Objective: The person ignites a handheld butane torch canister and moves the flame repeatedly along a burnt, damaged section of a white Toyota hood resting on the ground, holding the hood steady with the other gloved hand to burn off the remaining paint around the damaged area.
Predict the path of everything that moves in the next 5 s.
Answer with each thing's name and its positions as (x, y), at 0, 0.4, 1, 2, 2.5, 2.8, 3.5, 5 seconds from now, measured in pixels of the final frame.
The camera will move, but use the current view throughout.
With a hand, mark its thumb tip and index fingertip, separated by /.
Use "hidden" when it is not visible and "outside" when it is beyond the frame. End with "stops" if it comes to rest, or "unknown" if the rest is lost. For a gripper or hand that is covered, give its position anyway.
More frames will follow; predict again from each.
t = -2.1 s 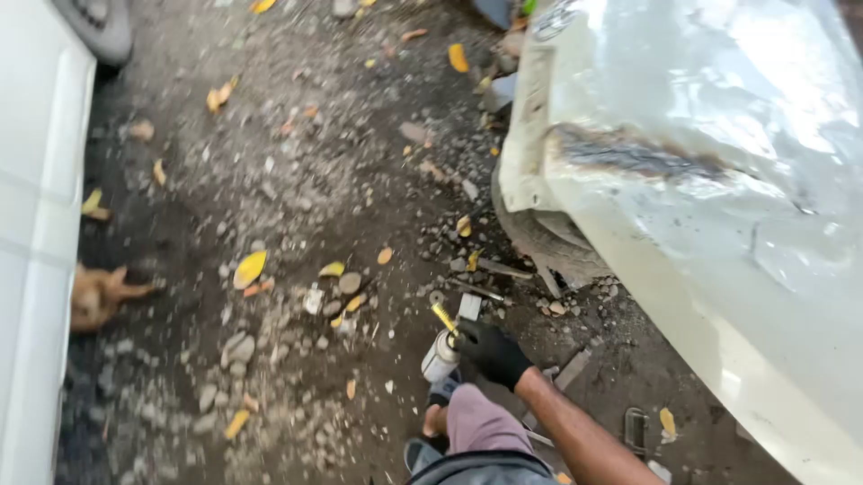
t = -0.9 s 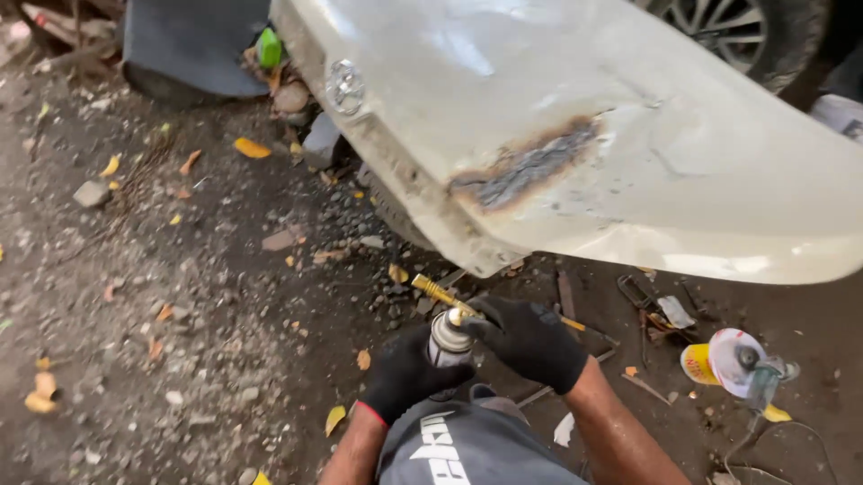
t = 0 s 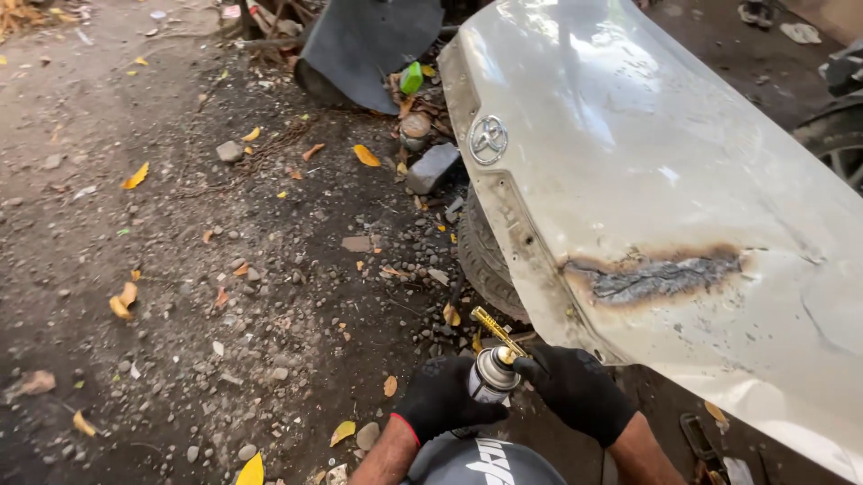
butane torch canister with brass nozzle: (494, 376) (495, 375) (487, 387) (500, 379) (442, 370) (442, 381) (464, 406) (462, 409)
small blue lighter: hidden hidden hidden hidden (494, 343) (504, 330) (497, 335) (496, 377)
left hand: (500, 414)/(484, 383) (505, 417)/(492, 385) (497, 408)/(504, 366) (510, 392)/(505, 340) (442, 375)/(443, 331) (453, 421)/(451, 357) (476, 449)/(470, 376) (472, 442)/(468, 389)
right hand: (521, 364)/(531, 365) (522, 366)/(535, 362) (502, 388)/(476, 370) (503, 367)/(472, 374) (503, 341)/(492, 335) (508, 324)/(497, 317) (504, 321)/(485, 323) (492, 395)/(486, 364)

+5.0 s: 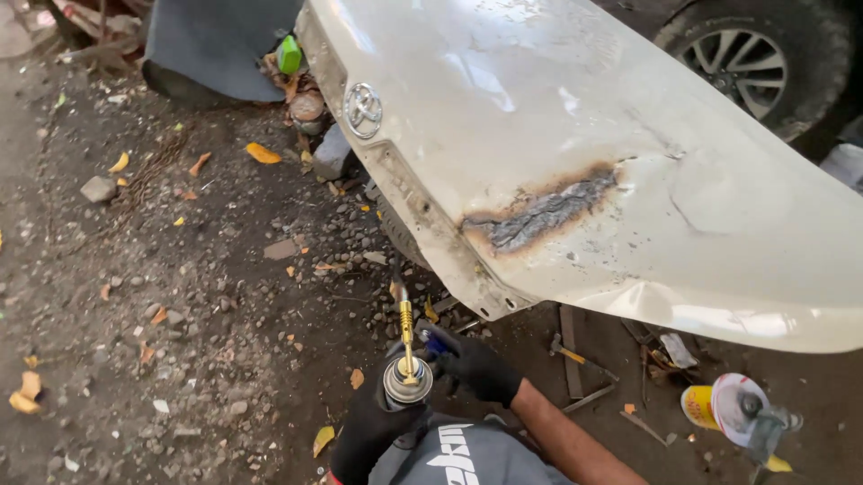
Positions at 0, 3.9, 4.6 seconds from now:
butane torch canister with brass nozzle: (406, 381) (401, 285) (417, 291)
right hand: (433, 359)/(424, 331) (368, 268)/(401, 286) (384, 283)/(421, 304)

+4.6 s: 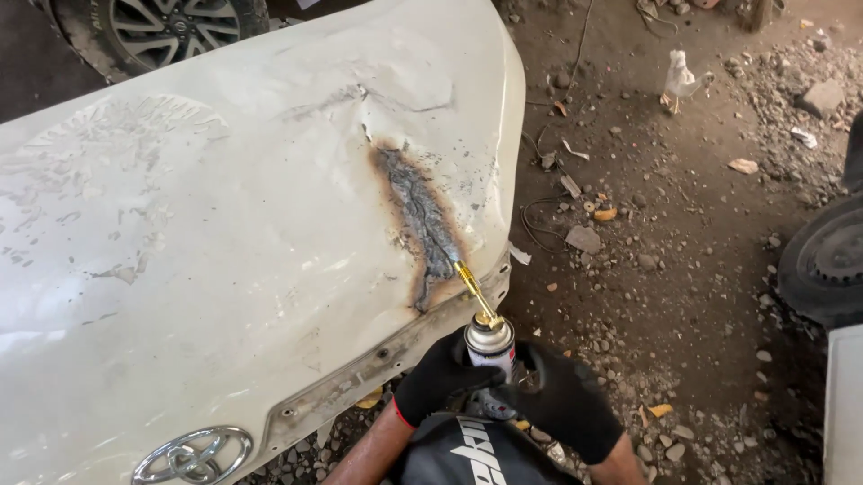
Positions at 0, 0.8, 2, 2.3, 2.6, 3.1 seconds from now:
butane torch canister with brass nozzle: (491, 350) (500, 360) (505, 363) (496, 354) (507, 347) (513, 350)
left hand: (499, 379)/(497, 334) (519, 383)/(516, 343) (292, 260)/(270, 232) (290, 215)/(250, 181) (289, 193)/(253, 165) (286, 190)/(250, 162)
right hand: (496, 390)/(504, 345) (507, 331)/(520, 326) (490, 398)/(514, 363) (482, 389)/(503, 346) (495, 380)/(515, 324) (499, 385)/(523, 324)

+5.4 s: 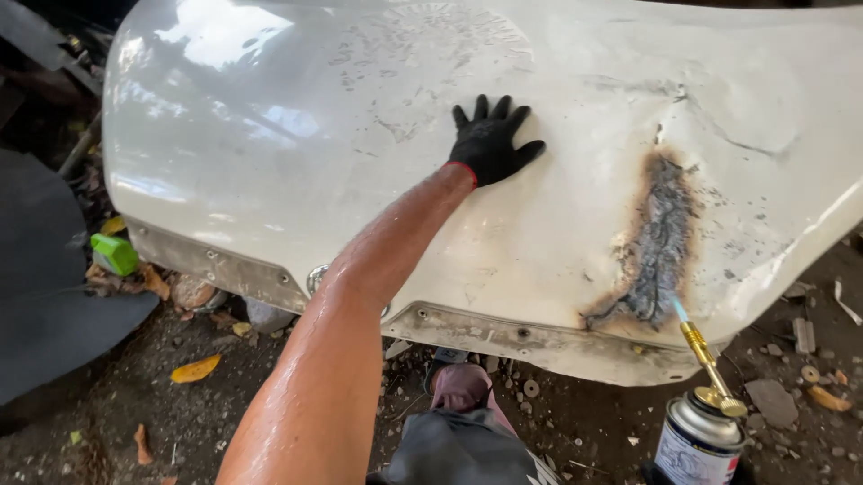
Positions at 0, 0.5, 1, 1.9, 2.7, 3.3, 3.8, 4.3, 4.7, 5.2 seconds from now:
butane torch canister with brass nozzle: hidden hidden hidden (697, 473) (676, 463) (686, 475) (686, 476) (689, 475) (691, 470) (683, 460)
left hand: (541, 149)/(524, 107) (537, 149)/(521, 107) (546, 149)/(533, 107) (552, 147)/(539, 105) (537, 142)/(531, 97) (532, 134)/(507, 90) (534, 137)/(507, 101) (538, 133)/(510, 97) (515, 129)/(489, 90) unknown

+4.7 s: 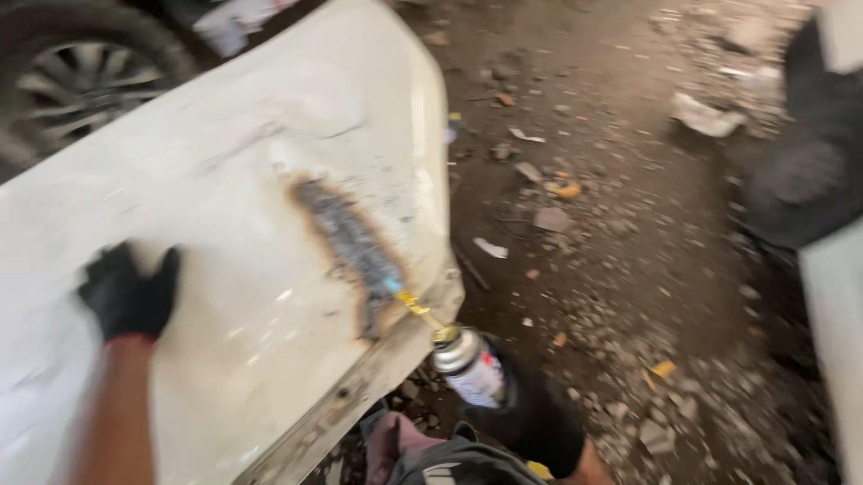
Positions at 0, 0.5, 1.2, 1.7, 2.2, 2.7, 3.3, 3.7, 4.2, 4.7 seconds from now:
right hand: (466, 407)/(475, 337) (459, 416)/(472, 339) (472, 411)/(483, 338) (470, 409)/(480, 334) (475, 407)/(485, 344) (475, 413)/(488, 351) (477, 410)/(489, 347) (474, 406)/(484, 339) (477, 413)/(489, 351) (474, 402)/(486, 336)

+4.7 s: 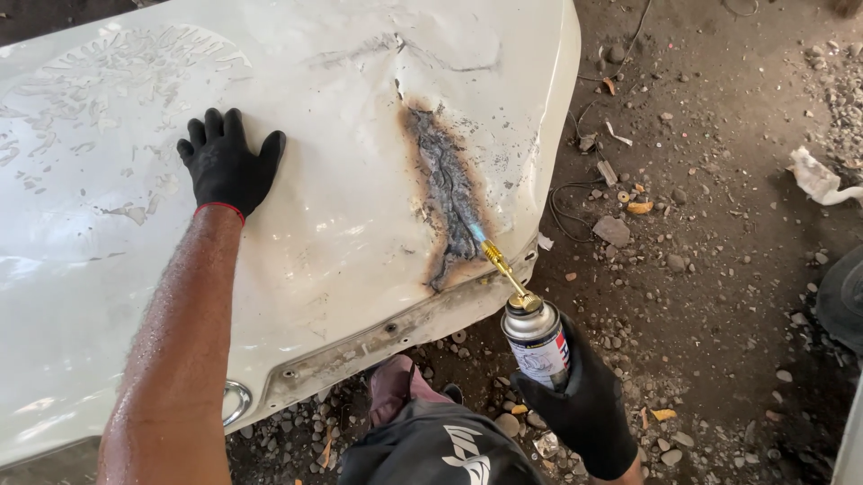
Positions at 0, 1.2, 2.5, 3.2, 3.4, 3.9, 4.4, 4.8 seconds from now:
butane torch canister with brass nozzle: (537, 341) (540, 342) (540, 349) (538, 360) (538, 364) (539, 368) (541, 372) (531, 375)
right hand: (516, 376)/(546, 319) (519, 379)/(552, 321) (516, 387)/(558, 329) (517, 398)/(555, 334) (524, 402)/(556, 335) (527, 412)/(558, 337) (527, 414)/(561, 341) (516, 417)/(548, 344)

